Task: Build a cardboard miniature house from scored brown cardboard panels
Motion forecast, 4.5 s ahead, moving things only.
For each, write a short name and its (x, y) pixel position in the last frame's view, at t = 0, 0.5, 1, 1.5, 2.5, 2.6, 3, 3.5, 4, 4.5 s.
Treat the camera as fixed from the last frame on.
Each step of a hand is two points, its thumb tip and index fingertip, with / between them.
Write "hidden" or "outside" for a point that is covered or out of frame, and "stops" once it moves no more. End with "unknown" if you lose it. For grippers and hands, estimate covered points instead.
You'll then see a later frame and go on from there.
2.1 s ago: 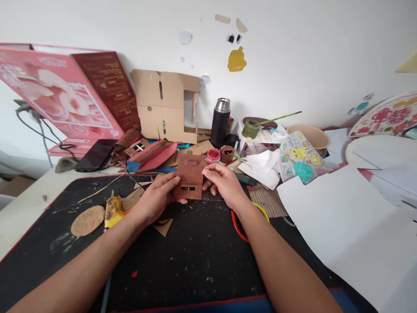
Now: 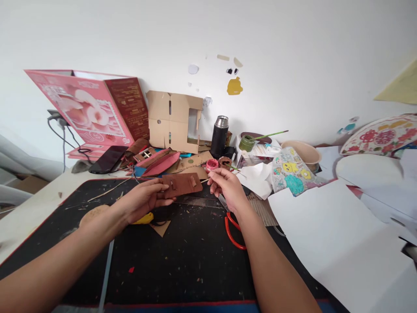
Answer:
brown cardboard panel with window slots: (180, 184) (184, 187) (193, 191) (196, 202) stops
tiny wooden stick: hidden hidden hidden hidden (196, 181) (196, 181) (193, 182) (191, 184) (189, 185) hidden
left hand: (171, 188)/(173, 181) (176, 196)/(180, 185) (186, 204)/(193, 201) (196, 225)/(203, 223) (199, 183)/(200, 191) (200, 183)/(198, 190) (199, 184)/(192, 191) (186, 179)/(180, 187) (193, 185)/(186, 194) (175, 175)/(166, 188)
right hand: (209, 173)/(210, 176) (208, 173)/(209, 176) (206, 174)/(208, 177) (206, 174)/(208, 177) (196, 180)/(197, 184) (196, 180)/(197, 184) (194, 183)/(196, 185) (194, 182)/(196, 186) (189, 187)/(191, 190) (191, 186)/(193, 192)

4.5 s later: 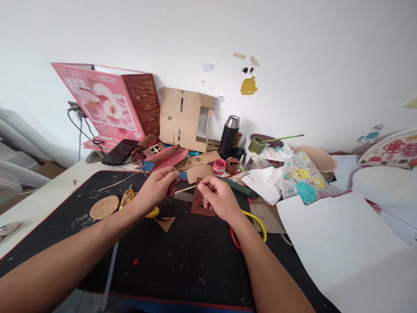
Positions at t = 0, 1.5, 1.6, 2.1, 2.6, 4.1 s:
yellow hot glue gun: (130, 201) (146, 208) (137, 190) (95, 134) (146, 144) (205, 171)
left hand: (183, 173)/(174, 184) (146, 211)/(154, 206) (139, 197)/(153, 183) (74, 120)/(83, 120) (129, 152)/(138, 146) (184, 241)/(197, 240)

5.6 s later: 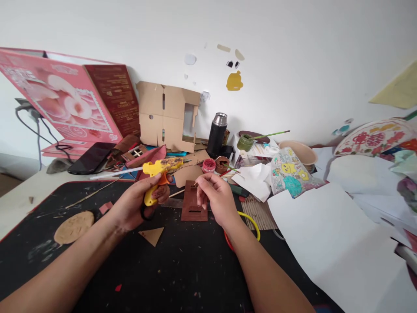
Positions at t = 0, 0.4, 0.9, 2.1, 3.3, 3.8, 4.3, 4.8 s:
yellow hot glue gun: (157, 173) (171, 184) (171, 184) (157, 172) (164, 181) stops
tiny wooden stick: (195, 183) (207, 176) (201, 177) hidden (203, 174) stops
left hand: (167, 176)/(164, 186) (181, 189)/(173, 202) (183, 191)/(170, 209) (167, 175)/(160, 194) (176, 185)/(168, 205) stops
right hand: (197, 177)/(198, 184) (210, 170)/(209, 175) (203, 175)/(203, 180) unknown

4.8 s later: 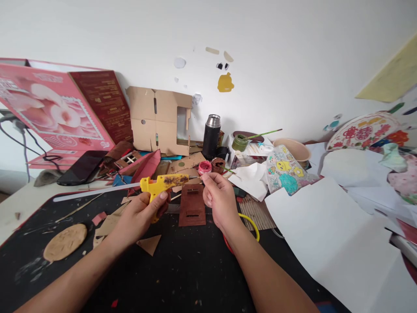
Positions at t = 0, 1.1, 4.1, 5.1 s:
yellow hot glue gun: (158, 187) (157, 187) hidden (35, 228)
tiny wooden stick: (197, 177) (197, 178) hidden (189, 186)
right hand: (203, 173)/(204, 180) (202, 174)/(202, 181) (193, 181)/(195, 186) unknown

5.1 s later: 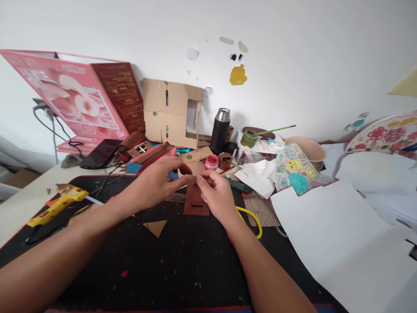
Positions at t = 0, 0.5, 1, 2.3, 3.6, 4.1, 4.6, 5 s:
tiny wooden stick: (195, 177) (193, 178) (192, 178) hidden (197, 204) stops
left hand: (195, 176)/(190, 178) (193, 177)/(189, 179) (193, 178)/(190, 180) (143, 182)/(146, 176) (191, 200)/(194, 202) stops

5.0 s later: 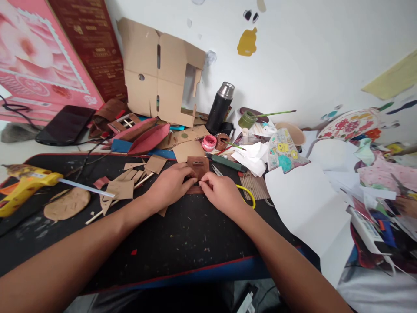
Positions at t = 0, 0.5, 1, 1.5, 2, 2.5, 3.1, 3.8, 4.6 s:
right hand: (201, 183)/(200, 185) (201, 183)/(202, 185) (200, 184)/(201, 185) (200, 184)/(201, 186) (201, 184)/(202, 186) (204, 184)/(203, 187) (202, 190)/(196, 185) stops

